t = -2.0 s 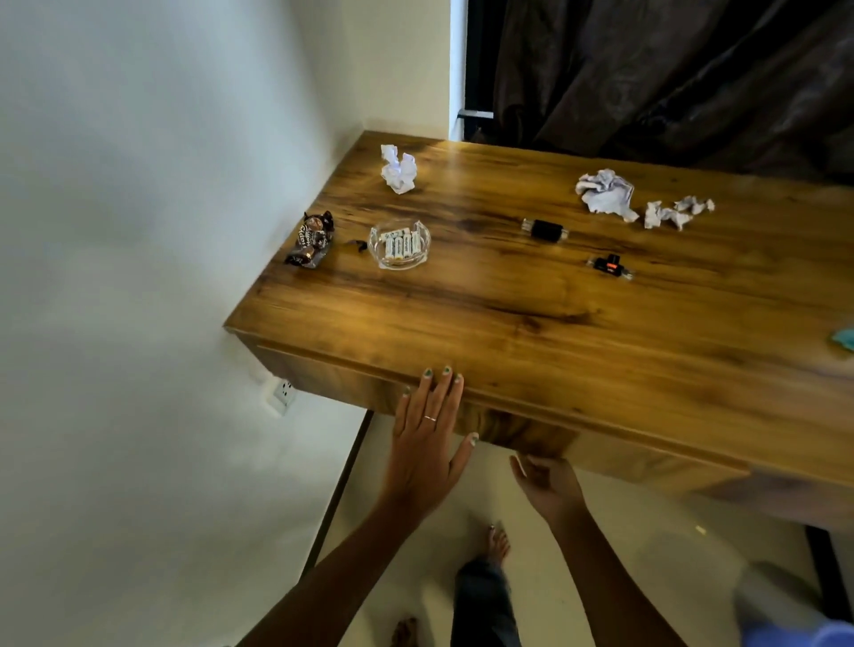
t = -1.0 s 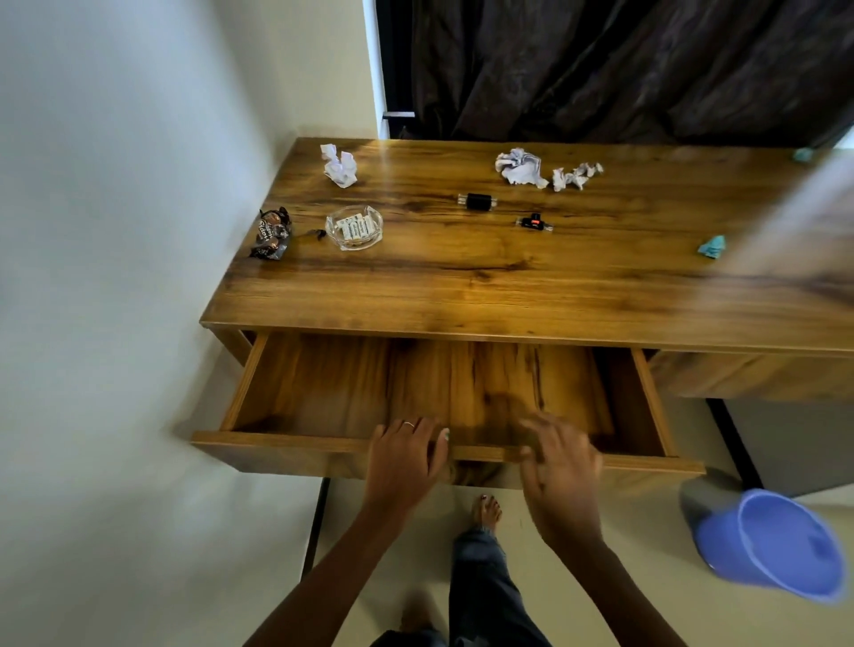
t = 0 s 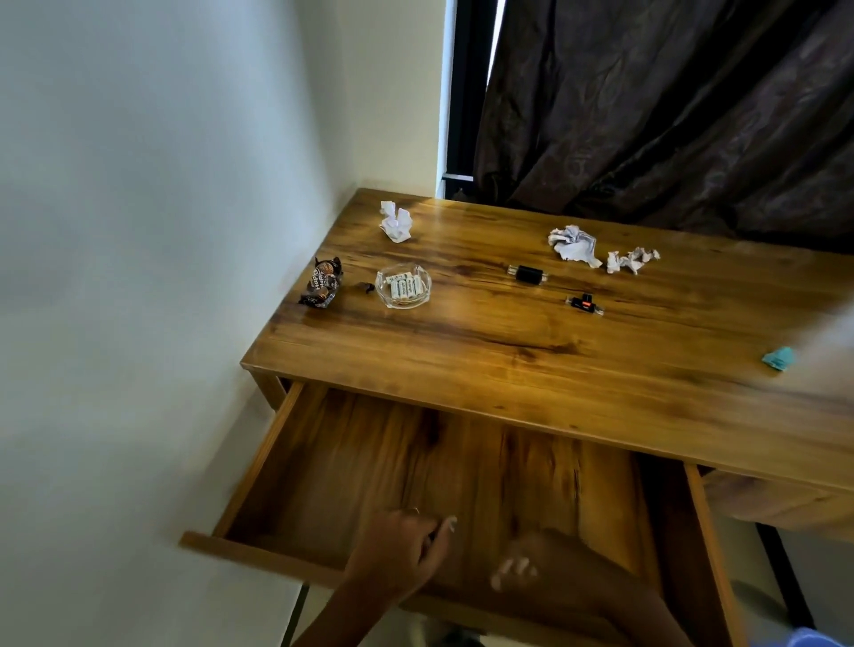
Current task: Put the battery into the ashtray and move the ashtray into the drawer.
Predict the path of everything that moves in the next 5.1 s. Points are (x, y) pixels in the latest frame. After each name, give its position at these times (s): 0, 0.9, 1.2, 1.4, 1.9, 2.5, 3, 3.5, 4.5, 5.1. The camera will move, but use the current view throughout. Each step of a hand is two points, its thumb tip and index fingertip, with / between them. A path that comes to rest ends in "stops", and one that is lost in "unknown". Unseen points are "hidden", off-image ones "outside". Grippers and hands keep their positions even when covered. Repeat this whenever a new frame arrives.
glass ashtray with batteries: (403, 285) (402, 285) (411, 292) (429, 309) (480, 440) (482, 536) (477, 538) (483, 531) stops
black USB adapter: (528, 275) (528, 275) (528, 275) (528, 275) (528, 275) (528, 275) (528, 275) (528, 275) (524, 274) (570, 422)
left hand: (459, 521)/(433, 552) (396, 311)/(374, 292) (399, 310)/(386, 296) (405, 316)/(402, 308) (439, 434)/(438, 411) (460, 508)/(452, 534) (455, 510)/(450, 528) (482, 451)/(481, 449) (513, 341)/(502, 321) (528, 419)/(532, 416)
right hand: (486, 577)/(495, 591) (391, 311)/(417, 254) (400, 314)/(423, 266) (412, 331)/(441, 284) (456, 482)/(494, 396) (461, 574)/(488, 495) (469, 576)/(490, 491) (504, 495)/(499, 467) (523, 276)/(524, 258) (565, 407)/(564, 407)

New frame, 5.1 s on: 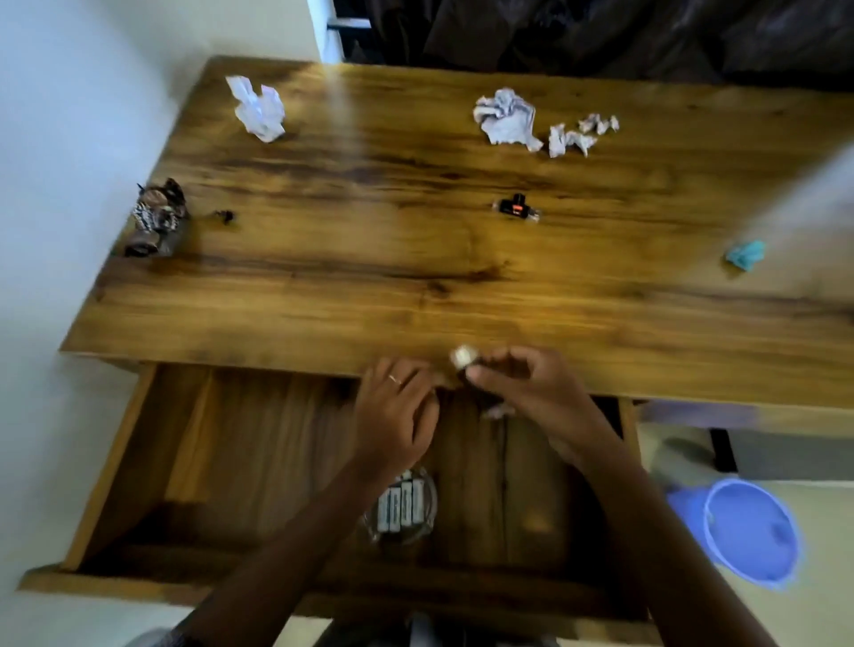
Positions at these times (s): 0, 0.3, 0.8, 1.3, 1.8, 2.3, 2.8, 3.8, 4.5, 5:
black USB adapter: (480, 380) (485, 499) (464, 525) (463, 518) (463, 518) (463, 518) (463, 518) (463, 518) (474, 520) (474, 523)
small black and red card reader: (515, 207) (515, 207) (515, 207) (515, 207) (514, 206) (514, 216) (501, 406) (492, 514) (494, 520) (494, 525)
left hand: (428, 384)/(437, 376) (455, 485)/(456, 447) (452, 513)/(458, 465) (466, 427)/(474, 411) (478, 308)/(467, 265) (477, 308)/(466, 265) (442, 416)/(456, 401) (467, 540)/(464, 472) (471, 539)/(474, 480) (473, 523)/(477, 468)
right hand: (469, 370)/(470, 366) (477, 487)/(480, 465) (465, 508)/(470, 498) (495, 395)/(485, 390) (517, 216)/(523, 187) (511, 219)/(502, 207) (497, 410)/(495, 381) (517, 520)/(506, 497) (509, 528)/(502, 501) (501, 506)/(490, 478)

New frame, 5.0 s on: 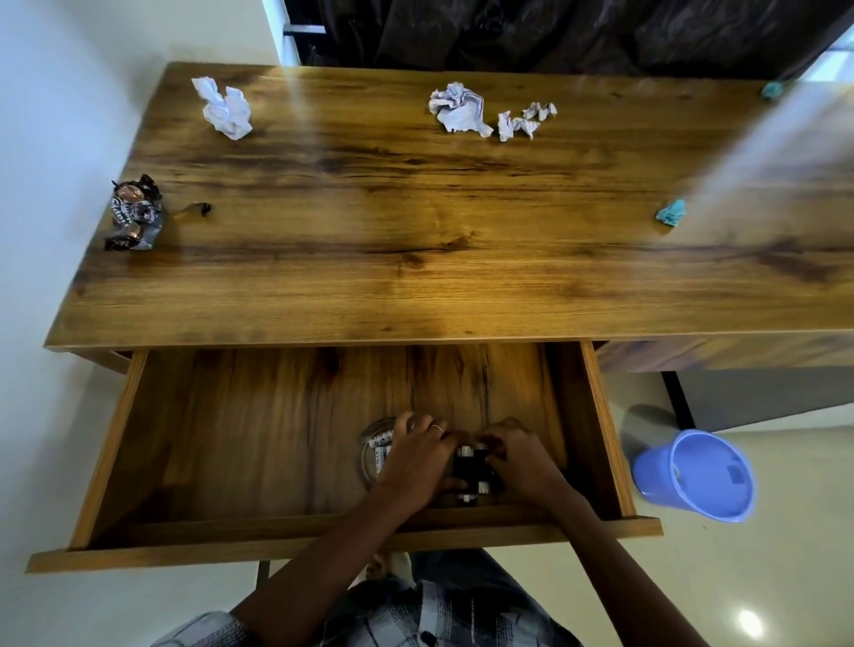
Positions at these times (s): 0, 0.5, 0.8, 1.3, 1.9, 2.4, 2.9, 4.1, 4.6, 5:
wooden drawer: (350, 451) (350, 451) (350, 451) (350, 451) (350, 451) (350, 451) (369, 447) (374, 369) (367, 366) (324, 360)
left hand: (466, 470)/(464, 423) (455, 462)/(456, 425) (456, 464)/(459, 425) (396, 503)/(364, 405) (390, 493)/(379, 410) (379, 495)/(349, 410) (383, 569)/(359, 460) (384, 378)/(377, 325) (379, 375)/(376, 330) (389, 357)/(382, 330)
right hand: (489, 452)/(477, 430) (478, 449)/(462, 426) (480, 454)/(464, 430) (417, 492)/(411, 409) (405, 499)/(411, 416) (391, 497)/(408, 412) (394, 549)/(416, 447) (416, 359)/(417, 332) (417, 348)/(412, 330) (404, 357)/(409, 340)

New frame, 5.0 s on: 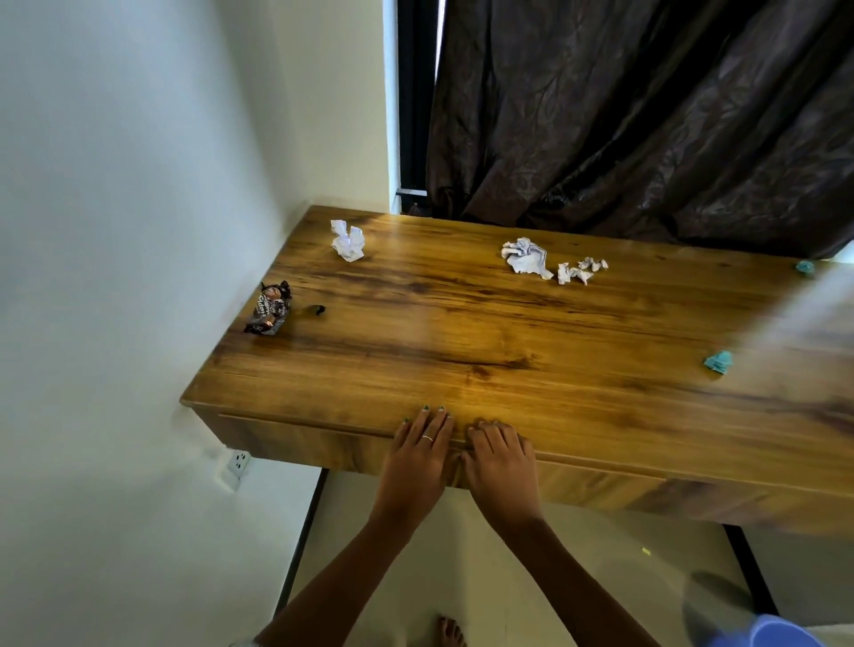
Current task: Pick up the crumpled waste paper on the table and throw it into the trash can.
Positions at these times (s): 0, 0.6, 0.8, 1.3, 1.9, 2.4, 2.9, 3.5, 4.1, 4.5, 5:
dark candy wrapper: (270, 308) (270, 308) (270, 308) (297, 274) (345, 253) (425, 253) (445, 258) (487, 258) (654, 326) outside outside
crumpled white paper: (347, 241) (347, 241) (347, 241) (347, 241) (365, 257) (451, 275) (468, 278) (498, 283) (662, 369) outside outside
large crumpled white paper: (526, 257) (526, 257) (526, 257) (526, 257) (526, 257) (526, 257) (496, 257) (514, 254) (694, 340) outside outside
left hand: (454, 456)/(448, 430) (366, 374)/(340, 341) (340, 323)/(303, 292) (303, 294)/(302, 266) (349, 254)/(345, 243) (446, 252)/(444, 252) (471, 254)/(461, 257) (502, 257)/(496, 250) (668, 340)/(667, 325) outside outside
right hand: (465, 459)/(472, 443) (417, 394)/(416, 398) (394, 357)/(389, 355) (353, 249)/(351, 233) (353, 246)/(357, 233) (464, 242)/(467, 225) (497, 262)/(490, 249) (520, 233)/(504, 243) (716, 329)/(709, 316) outside outside

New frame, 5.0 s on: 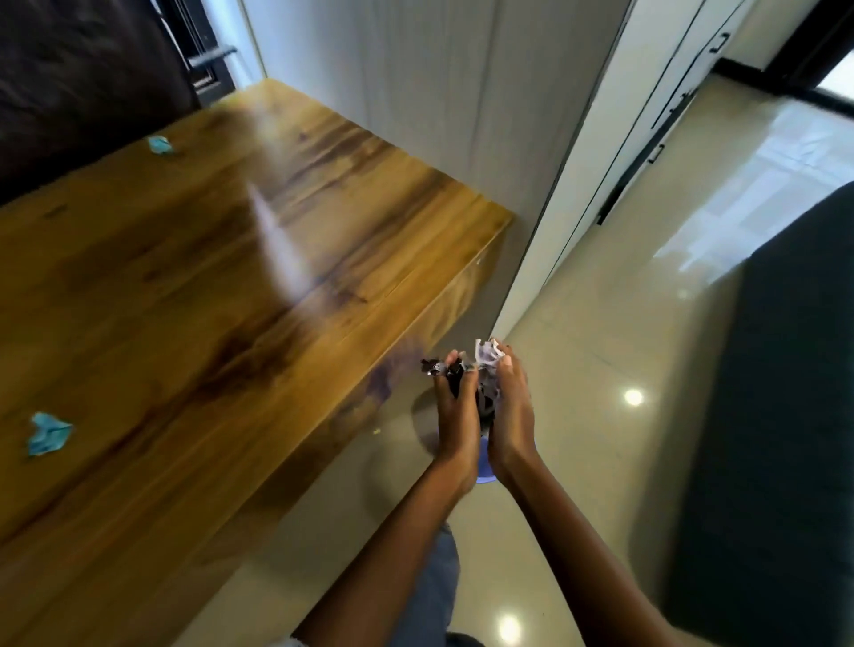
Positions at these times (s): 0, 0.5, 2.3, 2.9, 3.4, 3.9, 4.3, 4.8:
dark candy wrapper: (451, 374) (481, 401) hidden hidden hidden hidden hidden hidden
large crumpled white paper: (488, 356) (507, 409) hidden hidden hidden hidden hidden hidden
crumpled teal paper: (48, 434) (48, 434) (48, 434) (99, 322) (129, 256) (45, 291) outside outside
small crumpled teal paper: (160, 144) (160, 144) (160, 144) (160, 144) (160, 144) (146, 140) (88, 190) outside
left hand: (473, 370)/(460, 356) (493, 393)/(493, 408) (394, 341)/(392, 314) outside outside (33, 320)/(14, 301) outside outside
right hand: (502, 358)/(490, 343) (503, 388)/(490, 408) (371, 326)/(355, 316) unknown

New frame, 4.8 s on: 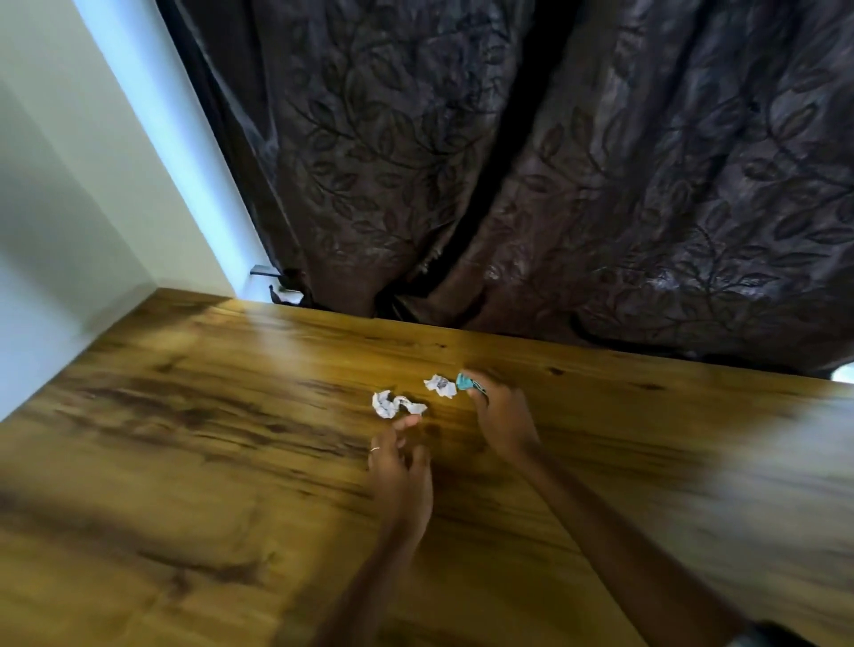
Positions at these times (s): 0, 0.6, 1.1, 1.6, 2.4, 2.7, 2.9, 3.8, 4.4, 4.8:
twisted white paper scrap: (396, 404) (409, 395) (425, 394) (444, 461) outside outside outside outside hidden hidden
small white paper scrap: (440, 386) hidden hidden hidden outside outside outside hidden hidden hidden
crumpled teal paper: (479, 388) hidden hidden (437, 485) outside hidden hidden outside hidden hidden
small crumpled teal paper: (464, 382) (469, 410) (472, 433) (460, 467) outside outside outside outside hidden hidden
left hand: (420, 445)/(419, 416) (412, 406)/(392, 367) (415, 399)/(426, 388) (435, 475)/(433, 444) outside outside outside outside outside outside
right hand: (473, 382)/(465, 362) (439, 406)/(427, 371) (479, 443)/(468, 404) (448, 476)/(450, 446) outside outside outside outside outside outside

